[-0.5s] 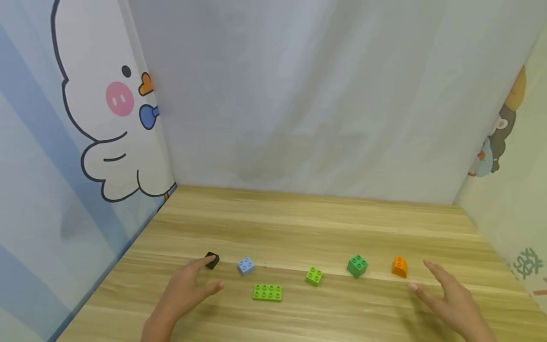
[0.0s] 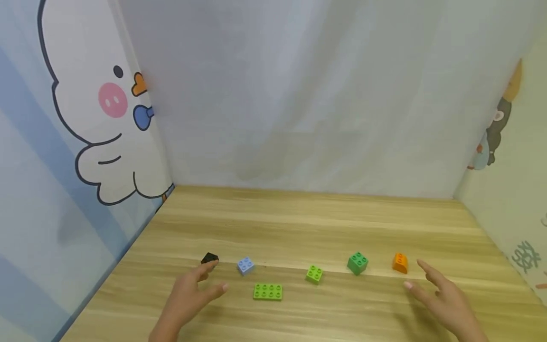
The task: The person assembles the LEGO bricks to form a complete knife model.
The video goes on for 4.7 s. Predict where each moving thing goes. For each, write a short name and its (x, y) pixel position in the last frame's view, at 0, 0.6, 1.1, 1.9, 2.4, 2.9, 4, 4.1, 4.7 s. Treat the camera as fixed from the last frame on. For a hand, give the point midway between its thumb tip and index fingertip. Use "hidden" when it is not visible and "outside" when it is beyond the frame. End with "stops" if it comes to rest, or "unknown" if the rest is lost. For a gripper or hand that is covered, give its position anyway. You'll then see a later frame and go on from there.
lime green 2x4 flat brick: (268, 292) (268, 292) (268, 292) (268, 292) (269, 292) (269, 293) (271, 274) (271, 274) (274, 268)
dark green 2x2 brick: (357, 263) (357, 263) (357, 263) (357, 263) (356, 263) (355, 263) (356, 265) (355, 266) (341, 272)
left hand: (225, 266) (236, 267) (252, 276) (262, 280) (260, 287) (259, 288) (264, 274) (264, 274) (267, 266)
right hand: (400, 265) (380, 262) (365, 256) (350, 256) (348, 259) (347, 259) (348, 261) (347, 262) (335, 265)

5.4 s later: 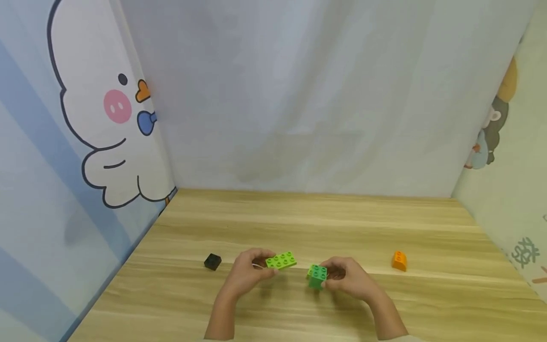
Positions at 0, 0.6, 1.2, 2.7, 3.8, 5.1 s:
lime green 2x4 flat brick: (280, 261) (287, 260) (295, 262) (306, 267) stops
dark green 2x2 brick: (317, 276) (305, 279) (307, 273) (307, 279) stops
left hand: (273, 257) (279, 257) (286, 257) (296, 261) (304, 262) (304, 263)
right hand: (315, 271) (302, 273) (304, 263) (307, 269) stops

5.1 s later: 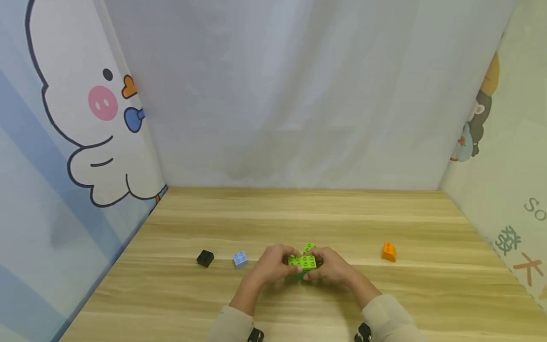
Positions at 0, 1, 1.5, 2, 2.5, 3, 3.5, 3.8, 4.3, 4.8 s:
right hand: (299, 264) (298, 265) (298, 265) (298, 264) (296, 264) (300, 261) (309, 250) stops

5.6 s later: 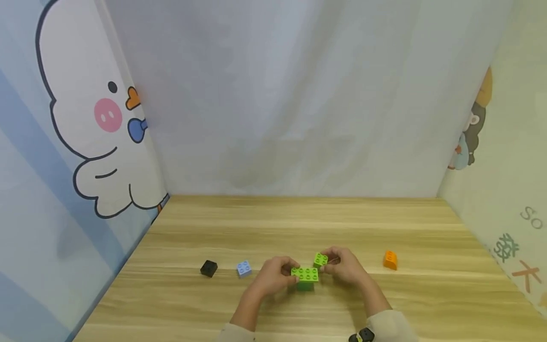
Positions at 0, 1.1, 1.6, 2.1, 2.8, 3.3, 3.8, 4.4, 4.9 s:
lime green 2x2 brick: (320, 260) (312, 255) (305, 266) (305, 269) stops
right hand: (315, 256) (307, 250) (301, 258) (300, 262) (300, 265) (298, 265) (299, 267) (298, 267) (302, 261)

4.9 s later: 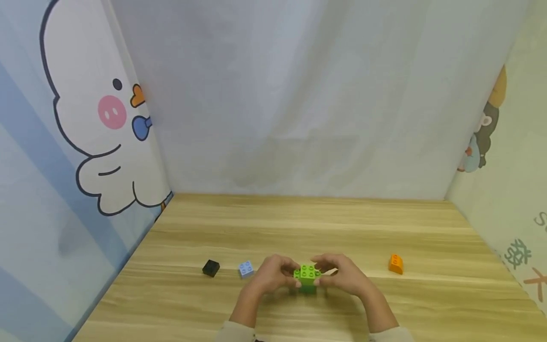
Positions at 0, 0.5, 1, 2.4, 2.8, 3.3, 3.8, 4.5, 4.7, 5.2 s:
left hand: (295, 270) (294, 271) (296, 271) (278, 265) (267, 262) (256, 260) (250, 264) (245, 265) stops

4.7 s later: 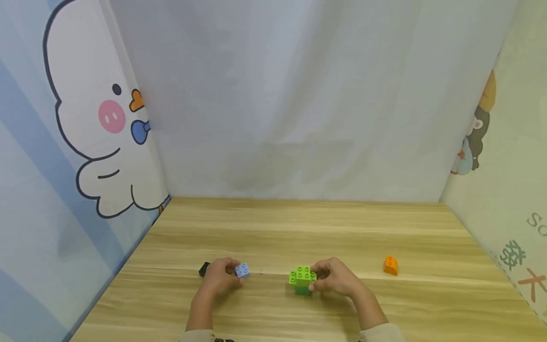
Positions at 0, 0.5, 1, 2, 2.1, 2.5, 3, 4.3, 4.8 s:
light blue 2x2 brick: (242, 271) (242, 270) (244, 270) (254, 269) (257, 270) (261, 268) (266, 266) (287, 261) (296, 264)
left hand: (240, 267) (240, 265) (243, 265) (252, 265) (254, 265) (257, 264) (262, 262) (282, 256) (291, 259)

